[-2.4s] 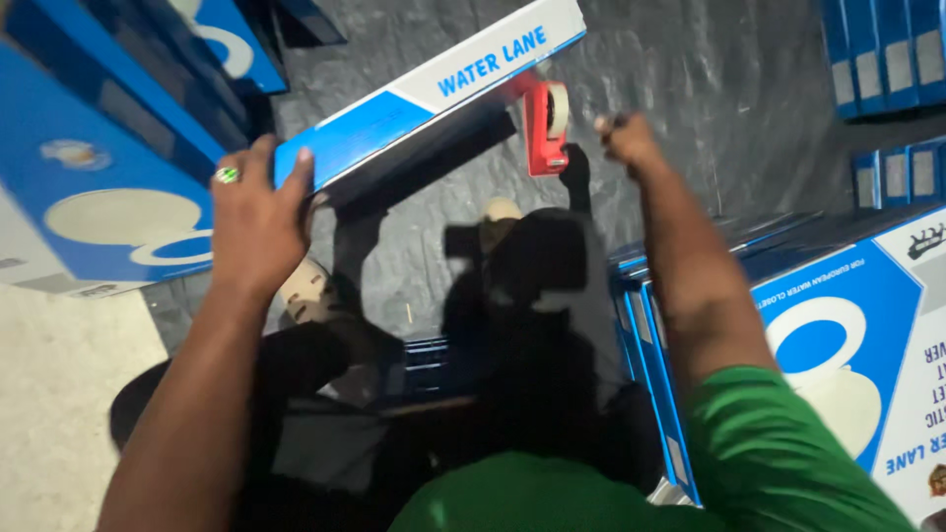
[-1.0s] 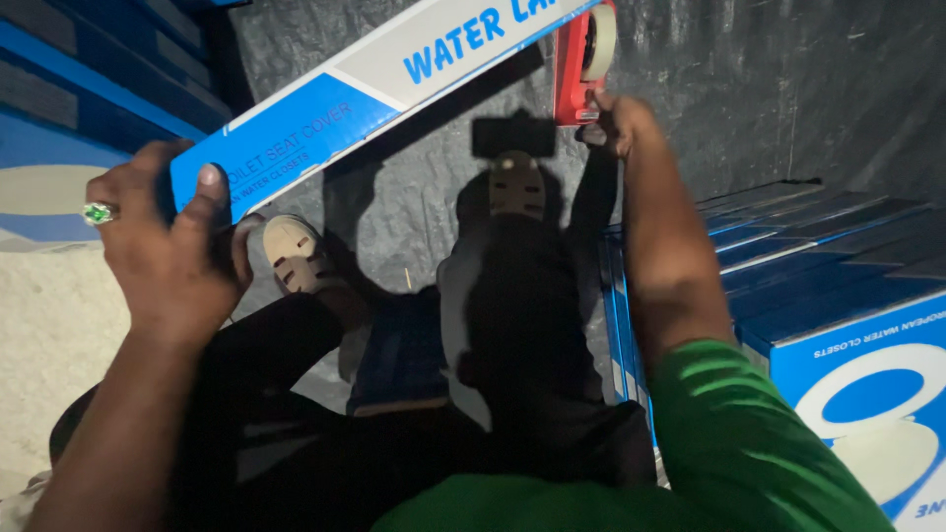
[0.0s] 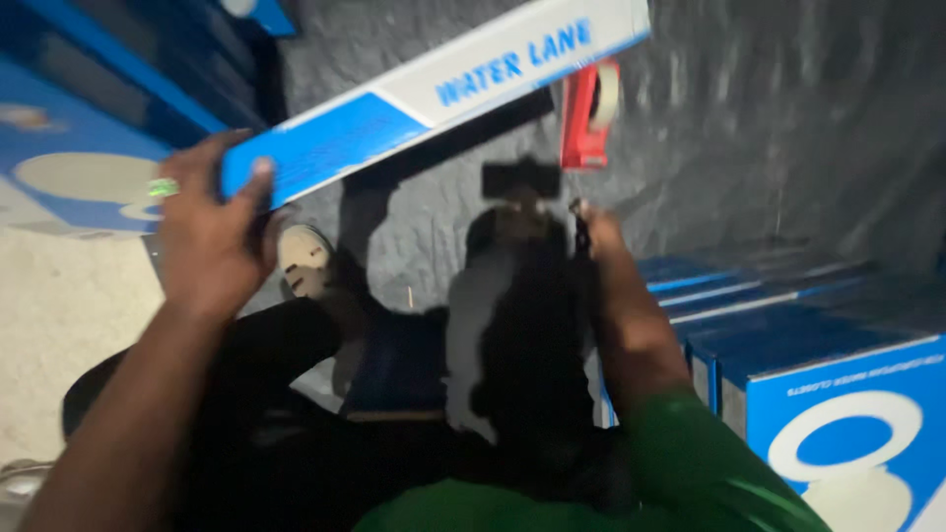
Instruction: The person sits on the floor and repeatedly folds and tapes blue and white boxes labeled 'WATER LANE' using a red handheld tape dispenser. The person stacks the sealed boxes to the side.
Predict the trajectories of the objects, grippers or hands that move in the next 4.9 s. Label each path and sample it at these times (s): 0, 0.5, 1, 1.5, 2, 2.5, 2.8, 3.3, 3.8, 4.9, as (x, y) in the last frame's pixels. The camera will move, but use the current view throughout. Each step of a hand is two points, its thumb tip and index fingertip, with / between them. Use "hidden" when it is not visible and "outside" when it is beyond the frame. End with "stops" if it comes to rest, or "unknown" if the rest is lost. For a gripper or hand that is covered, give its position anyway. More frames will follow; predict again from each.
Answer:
blue and white WATER LANE box: (429, 106) (335, 223) (261, 269) (309, 243) (324, 250) (376, 227) (390, 190) (422, 178) (444, 301) outside
left hand: (273, 207)/(274, 152) (323, 182)/(318, 134) (348, 177)/(340, 140) (345, 188)/(343, 148) (364, 196)/(344, 165) (396, 175)/(349, 132) (380, 156)/(332, 123) (361, 142)/(329, 114) (222, 153)/(218, 155) (765, 363)/(761, 306)
right hand: (571, 179)/(565, 194) (519, 174)/(518, 152) (411, 142)/(417, 157) (409, 155)/(424, 183) (399, 169)/(411, 185) (392, 175)/(407, 175) (376, 154)/(403, 155) (400, 163)/(436, 167) (466, 253)/(496, 228) outside

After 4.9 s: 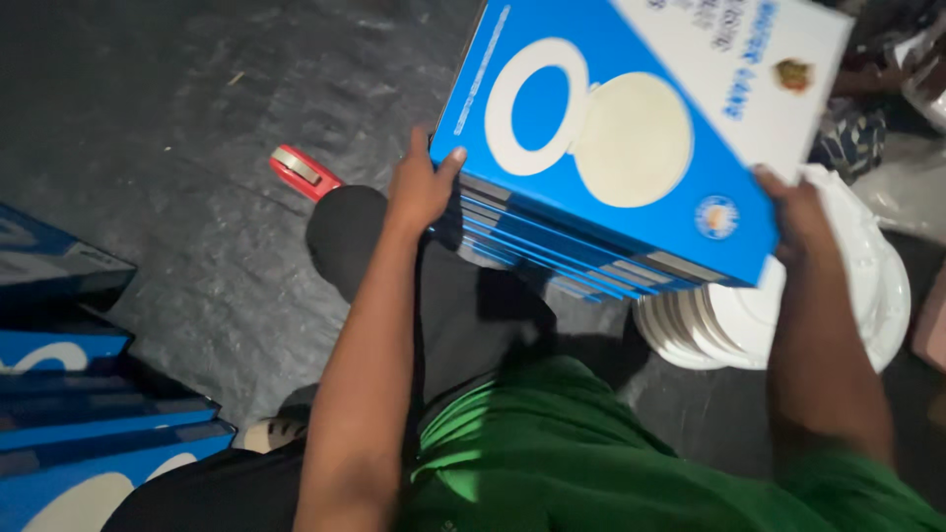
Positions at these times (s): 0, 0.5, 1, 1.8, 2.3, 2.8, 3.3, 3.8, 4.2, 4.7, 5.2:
blue and white WATER LANE box: (643, 126) (614, 143) (501, 138) stops
blue and white WATER LANE box: (62, 263) (62, 263) (62, 263) outside (90, 217) (236, 275) (235, 288) (240, 294) (234, 303) (233, 303) (227, 306)
left hand: (460, 153)/(428, 136) (462, 169)/(432, 149) (385, 229)/(353, 198) (82, 365)/(68, 377) (122, 383)/(50, 398) (143, 449)/(50, 465) (98, 456)/(49, 471) (73, 456)/(56, 487) (84, 432)/(40, 430) (158, 422)/(81, 408) (171, 393)/(105, 366)
right hand: (762, 168)/(761, 160) (774, 156)/(768, 160) (615, 88)/(643, 59) outside (101, 404)/(65, 392) (198, 207)/(172, 137) (204, 213)/(183, 179) (193, 209)/(207, 169) (198, 269)/(155, 238) (180, 295)/(165, 264) (199, 334)/(131, 310)

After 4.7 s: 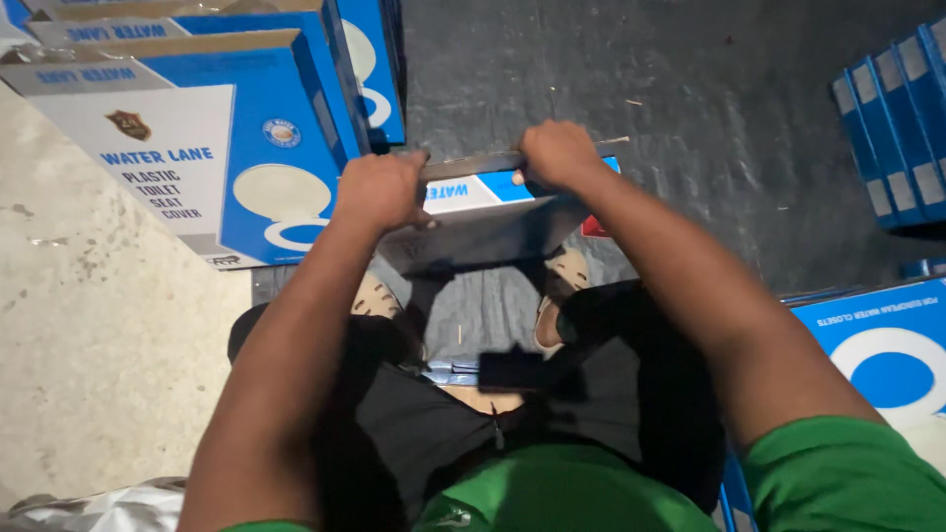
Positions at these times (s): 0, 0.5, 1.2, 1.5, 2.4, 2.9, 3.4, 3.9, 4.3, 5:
blue and white WATER LANE box: (480, 207) (484, 210) (495, 170) (487, 152) (503, 133) (500, 136) (502, 137) (507, 141) (511, 135) (489, 150)
left hand: (426, 225)/(414, 169) (451, 222)/(453, 168) (496, 186)/(506, 143) (520, 166)/(531, 125) (495, 174)/(525, 144) (488, 178)/(517, 148) (485, 177)/(515, 147) (482, 176)/(510, 145) (487, 178)/(509, 141) (528, 166)/(573, 138)
right hand: (515, 183)/(528, 160) (500, 214)/(502, 163) (554, 183)/(542, 136) (549, 168)/(546, 127) (595, 217)/(600, 222) (597, 225)/(604, 234) (604, 238)/(603, 243) (602, 245)/(603, 251) (595, 245)/(600, 247) (630, 169)/(629, 171)

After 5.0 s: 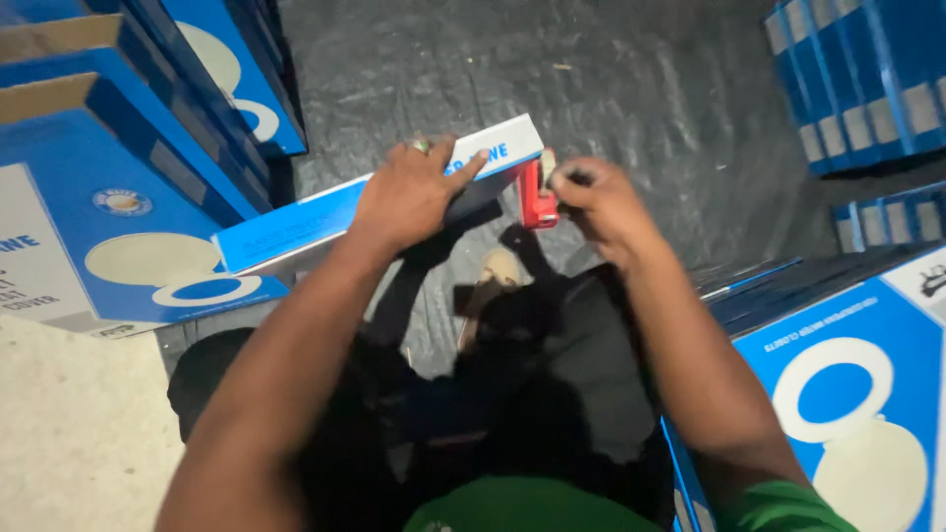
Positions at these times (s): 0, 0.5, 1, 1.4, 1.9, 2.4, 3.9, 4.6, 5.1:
blue and white WATER LANE box: (381, 204) (392, 215) (395, 221) (387, 207) (390, 208) (395, 172) (393, 175) (376, 190) (414, 146)
left hand: (440, 195)/(487, 155) (459, 195)/(498, 162) (468, 205)/(492, 175) (461, 198)/(483, 163) (463, 200)/(482, 167) (339, 235)/(331, 173) (295, 265)/(304, 210) (275, 271)/(289, 218) (323, 231)/(327, 191)
right hand: (557, 180)/(556, 181) (515, 170)/(520, 184) (511, 184)/(541, 190) (500, 180)/(517, 136) (509, 140)/(527, 112) (506, 139)/(502, 70) (542, 219)/(541, 229) (546, 233)/(544, 238) (542, 187)/(537, 191)

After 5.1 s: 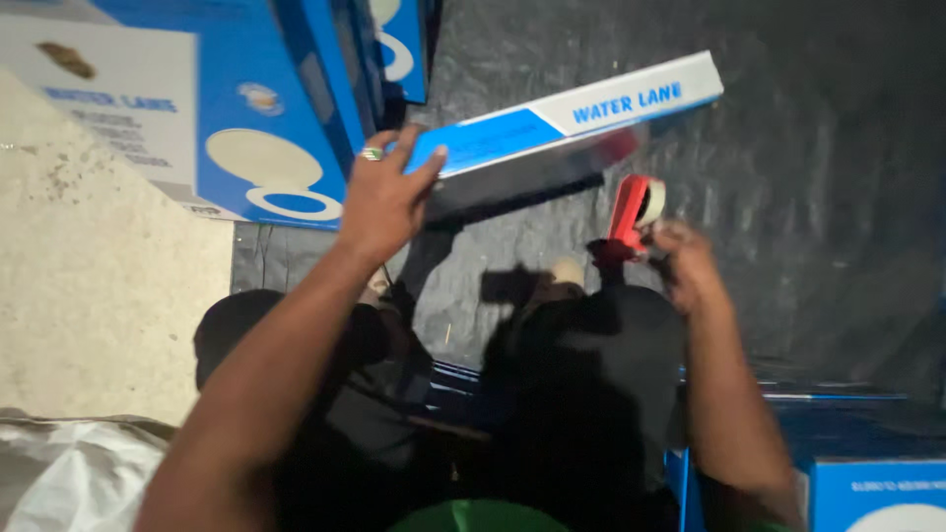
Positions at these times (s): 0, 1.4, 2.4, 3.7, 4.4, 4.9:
blue and white WATER LANE box: (547, 136) (528, 167) (525, 172) (538, 168) stops
left hand: (425, 188)/(445, 151) (467, 199)/(486, 165) (494, 230)/(493, 205) (481, 230)/(479, 218) (480, 244)/(477, 216) (480, 237)/(471, 221)
right hand: (649, 220)/(641, 222) (523, 176)/(521, 192) (534, 189)/(518, 199) (538, 216)/(527, 233) (525, 215)/(513, 222) (520, 220)/(503, 227)

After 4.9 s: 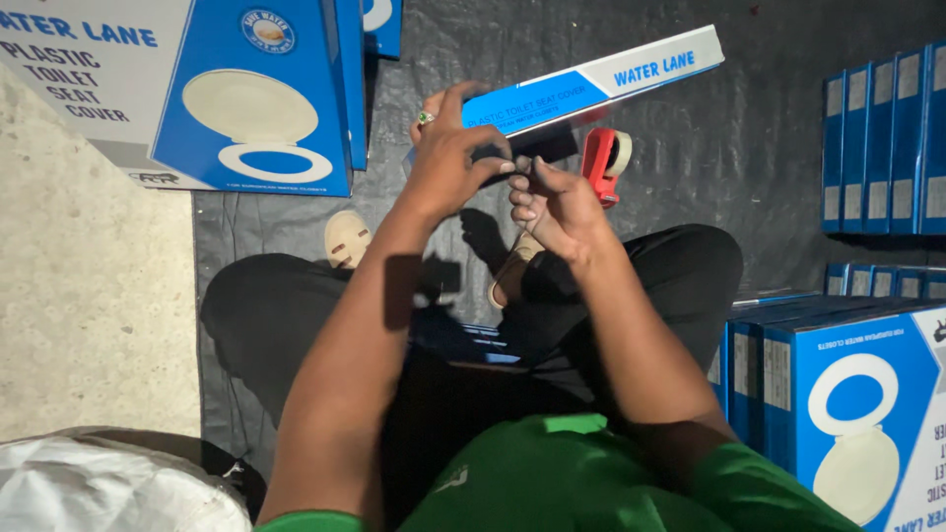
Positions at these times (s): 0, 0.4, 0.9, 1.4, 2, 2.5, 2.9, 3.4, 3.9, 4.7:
left hand: (508, 173)/(502, 157) (504, 169)/(499, 153) (514, 166)/(500, 137) (505, 154)/(499, 143) (510, 170)/(499, 154) (516, 162)/(505, 134) (516, 148)/(505, 140) (517, 159)/(507, 148) (519, 152)/(512, 134) (518, 156)/(510, 142)
right hand: (539, 159)/(522, 166) (542, 160)/(518, 152) (561, 153)/(531, 138) (542, 157)/(522, 134) (526, 150)/(523, 137) (545, 160)/(542, 117) (526, 167)/(526, 119) (531, 145)/(531, 122) (555, 151)/(539, 133) (534, 158)/(521, 140)

